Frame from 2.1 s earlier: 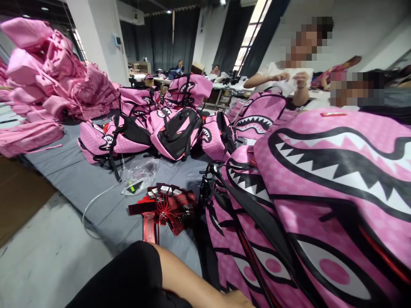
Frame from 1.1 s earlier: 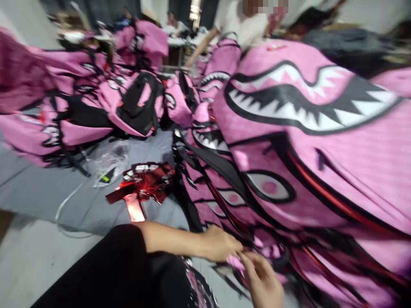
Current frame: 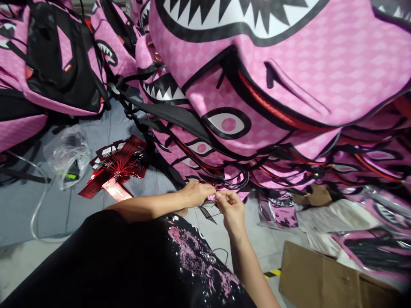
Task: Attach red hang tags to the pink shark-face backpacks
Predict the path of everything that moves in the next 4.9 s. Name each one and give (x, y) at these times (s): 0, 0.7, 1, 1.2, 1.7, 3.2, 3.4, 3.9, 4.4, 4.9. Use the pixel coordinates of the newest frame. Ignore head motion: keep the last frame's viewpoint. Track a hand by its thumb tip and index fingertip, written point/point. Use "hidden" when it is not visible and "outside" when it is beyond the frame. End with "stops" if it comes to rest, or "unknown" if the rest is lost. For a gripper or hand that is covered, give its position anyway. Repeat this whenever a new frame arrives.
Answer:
red hang tag with white barcode label: (207, 211) (203, 193) (201, 184) (202, 183) (212, 181) (208, 179) (207, 181) hidden hidden hidden
left hand: (212, 194)/(214, 194) (215, 203)/(220, 208) (202, 175)/(204, 176) (204, 168)/(207, 168) (224, 172)/(226, 167) (222, 168)/(224, 170) (223, 169)/(224, 171) (221, 172)/(220, 171) (222, 173)/(220, 174) (225, 176)/(227, 175)
right hand: (216, 192)/(219, 195) (244, 189)/(232, 176) (228, 176)/(235, 164) (230, 171)/(227, 169) (243, 170)/(236, 170) (232, 170)/(226, 172) (233, 171)/(227, 174) (230, 173)/(227, 178) (234, 175)/(235, 170) (235, 174)/(238, 170)

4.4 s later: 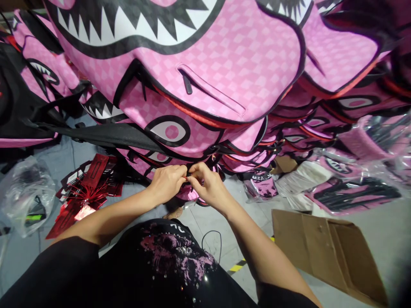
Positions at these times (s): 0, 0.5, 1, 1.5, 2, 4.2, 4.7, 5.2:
red hang tag with white barcode label: hidden hidden hidden hidden (165, 174) (181, 192) stops
shiny red hang tag: (85, 212) (85, 212) (85, 212) (85, 212) (85, 212) (84, 231) (72, 227) (45, 218)
left hand: (184, 177)/(183, 179) (186, 181)/(189, 178) (187, 180)/(189, 178) (191, 179)/(191, 178) (185, 178)/(188, 177) (82, 209)/(86, 207) unknown
right hand: (191, 179)/(190, 174) (191, 177)/(193, 173) (192, 177)/(194, 173) (192, 179)/(197, 174) (189, 181)/(197, 173) (111, 204)/(104, 198) (88, 207)/(90, 207) (109, 194)/(105, 185)

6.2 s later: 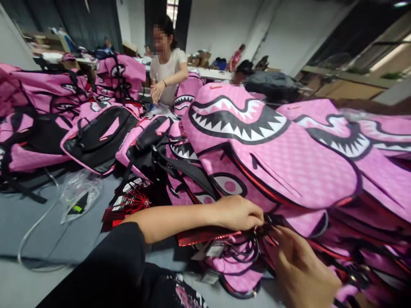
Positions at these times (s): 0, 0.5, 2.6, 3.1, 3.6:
shiny red hang tag: (205, 235) (226, 261) (234, 231) (230, 227) (234, 218)
left hand: (261, 219)/(262, 222) (235, 229)/(252, 219) (227, 234)/(230, 225) (238, 207)/(238, 211) (252, 210)/(249, 214)
right hand: (279, 228)/(278, 222) (283, 216)/(298, 214) (288, 215)/(284, 211) unknown

